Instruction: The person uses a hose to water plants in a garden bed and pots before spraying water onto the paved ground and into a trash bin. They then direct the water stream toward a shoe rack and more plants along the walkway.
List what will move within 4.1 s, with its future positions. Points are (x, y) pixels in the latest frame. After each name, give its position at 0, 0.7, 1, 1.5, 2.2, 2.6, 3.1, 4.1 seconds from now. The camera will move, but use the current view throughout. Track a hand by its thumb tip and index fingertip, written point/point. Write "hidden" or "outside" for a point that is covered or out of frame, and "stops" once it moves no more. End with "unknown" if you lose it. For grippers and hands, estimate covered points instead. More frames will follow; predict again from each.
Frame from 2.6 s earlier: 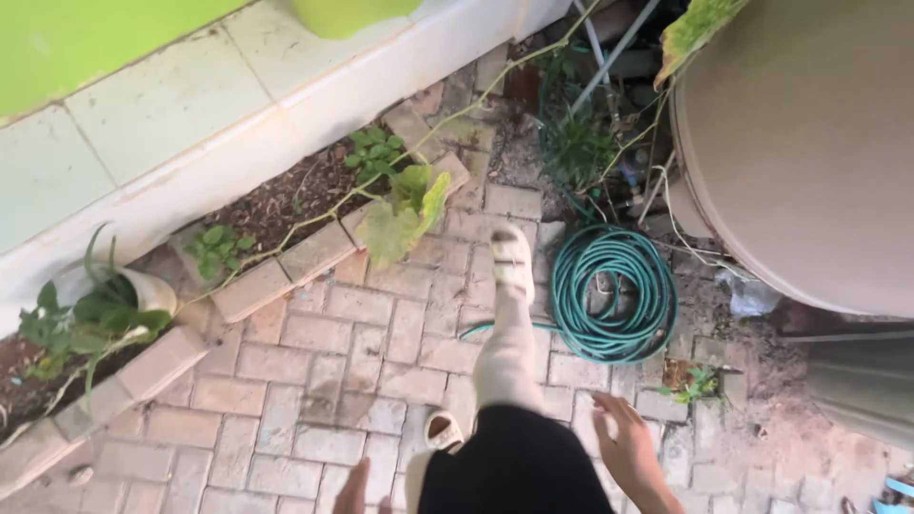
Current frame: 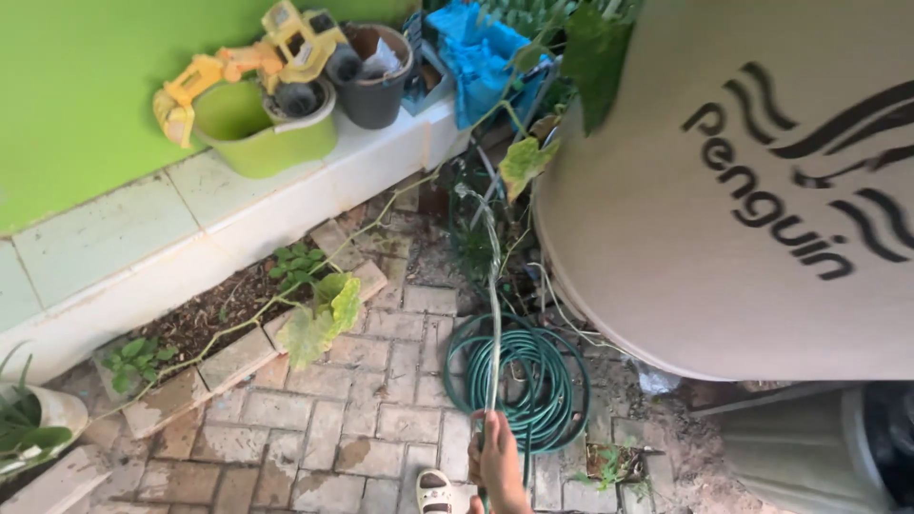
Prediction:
green garden hose: (486, 428) (507, 466) (528, 461) (516, 470) (372, 500) (383, 508) (494, 496) (541, 509)
right hand: (492, 413)/(475, 427) (510, 463)/(498, 452) (528, 454)/(524, 442) (522, 469)/(515, 457) outside outside/(446, 491) outside/(504, 498) outside/(554, 489)

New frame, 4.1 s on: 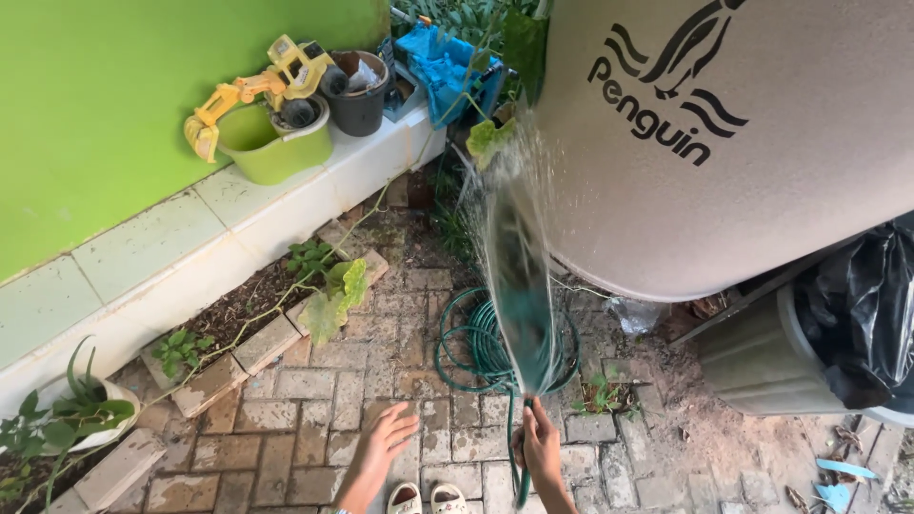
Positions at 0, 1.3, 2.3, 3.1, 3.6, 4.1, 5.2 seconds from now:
green garden hose: (527, 421) (527, 392) (579, 387) (576, 386) (562, 382) (587, 395) (589, 411)
left hand: (388, 406)/(405, 401) (286, 489)/(303, 462) (445, 452)/(457, 427) (429, 458)/(440, 437) (442, 437)/(454, 419) (450, 454)/(459, 433) (449, 479)/(457, 454)
right hand: (528, 409)/(532, 393) (524, 373)/(522, 364) (570, 366)/(560, 360) (568, 362)/(563, 364) (555, 360)/(548, 354) (579, 371)/(570, 365) (581, 383)/(573, 382)

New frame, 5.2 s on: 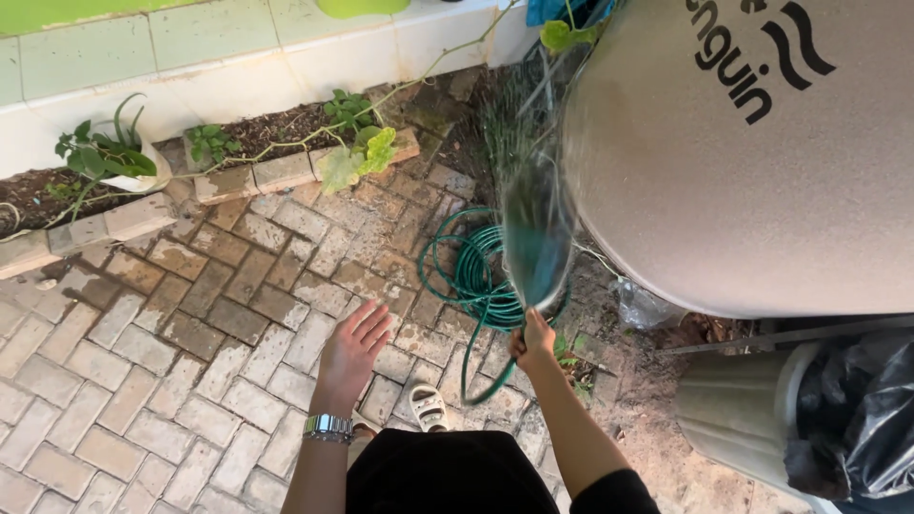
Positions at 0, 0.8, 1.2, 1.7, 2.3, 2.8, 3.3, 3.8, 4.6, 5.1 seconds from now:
green garden hose: (526, 336) (530, 335) (530, 351) (539, 348) (554, 389) (546, 358) (497, 324) (428, 299) (270, 290) (335, 316)
left hand: (354, 314)/(374, 302) (367, 316)/(382, 310) (357, 318)/(368, 320) (371, 323)/(386, 314) (384, 322)/(399, 316) (381, 320)/(397, 313) (333, 345)/(352, 332) (260, 345)/(283, 330) (111, 328)/(142, 317) (154, 335)/(185, 324)
right hand: (530, 308)/(525, 305) (535, 308)/(528, 301) (536, 325)/(532, 321) (545, 321)/(539, 315) (557, 363)/(549, 358) (552, 336)/(544, 331) (490, 295)/(483, 289) (421, 264)/(416, 274) (273, 252)/(266, 266) (331, 284)/(333, 299)

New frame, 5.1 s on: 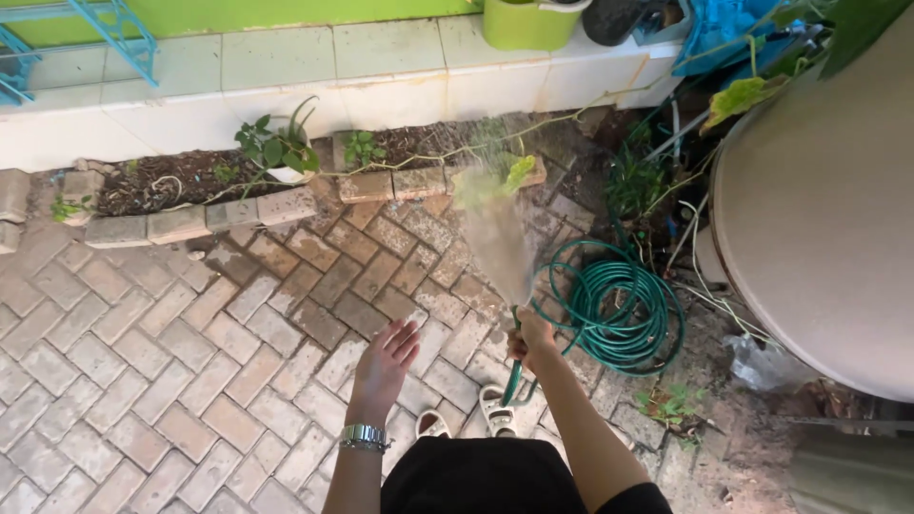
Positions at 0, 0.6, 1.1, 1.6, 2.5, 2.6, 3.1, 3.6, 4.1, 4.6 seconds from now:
green garden hose: (520, 340) (539, 334) (540, 325) (531, 326) (516, 312) (514, 307) (532, 305) (546, 312) (533, 311) (510, 308)
left hand: (383, 331)/(402, 324) (415, 317)/(425, 312) (425, 322)/(428, 310) (390, 290)/(397, 301) (266, 313)/(270, 310) (269, 312)/(275, 307) (419, 298)/(428, 299) (442, 313)/(448, 306) (362, 325)/(374, 317) (351, 338)/(363, 328)
right hand: (519, 309)/(520, 323) (534, 296)/(535, 314) (539, 292)/(540, 306) (526, 294)/(524, 304) (512, 276)/(510, 289) (510, 271)/(509, 285) (532, 273)/(533, 285) (550, 279)/(549, 295) (532, 277)/(526, 283) (502, 276)/(509, 289)

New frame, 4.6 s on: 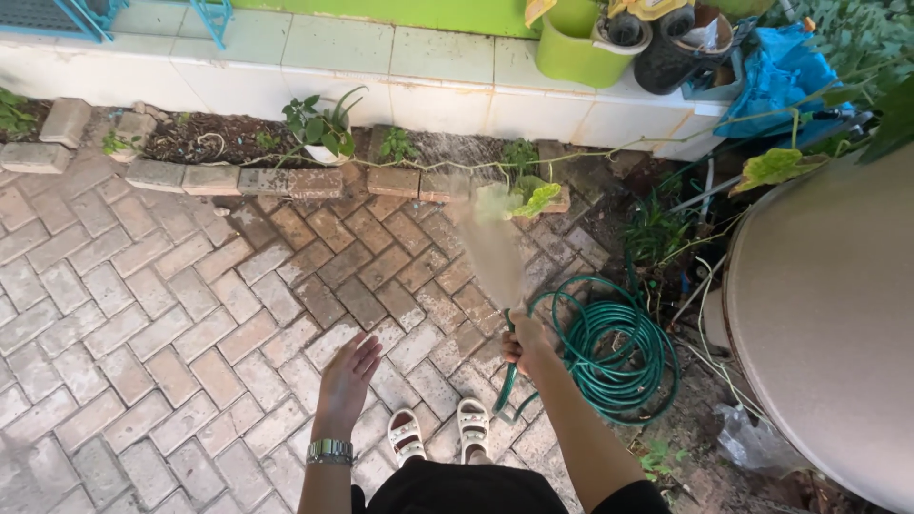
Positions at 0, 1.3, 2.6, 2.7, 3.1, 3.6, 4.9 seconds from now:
green garden hose: (513, 346) (553, 348) (525, 347) (526, 348) (537, 349) (561, 354) (538, 355)
left hand: (352, 343)/(365, 334) (370, 322)/(384, 313) (366, 325)/(381, 316) stops
right hand: (512, 312)/(516, 327) (556, 316)/(554, 329) (519, 313)/(520, 323) (521, 314)/(521, 323) (536, 316)/(536, 328) (567, 322)/(564, 336) (530, 320)/(525, 319)

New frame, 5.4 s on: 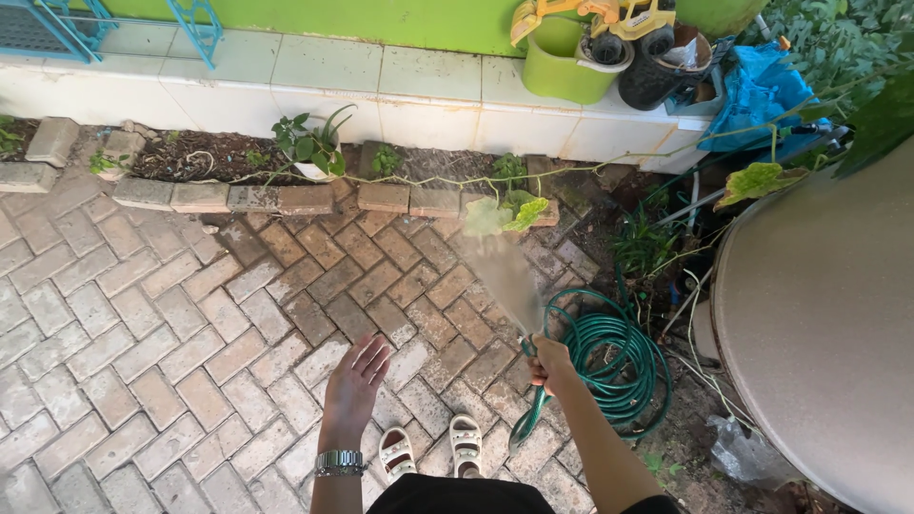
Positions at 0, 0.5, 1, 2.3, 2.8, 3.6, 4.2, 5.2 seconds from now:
green garden hose: (537, 368) (558, 375) (562, 377) (536, 385) (568, 388) (549, 391) (518, 389) (522, 384)
right hand: (533, 335)/(529, 342) (559, 342)/(556, 354) (565, 347)/(560, 353) (529, 349)/(524, 350) (570, 359)/(567, 370) (549, 361)/(548, 371) (516, 359)/(511, 363) (516, 351)/(512, 350)

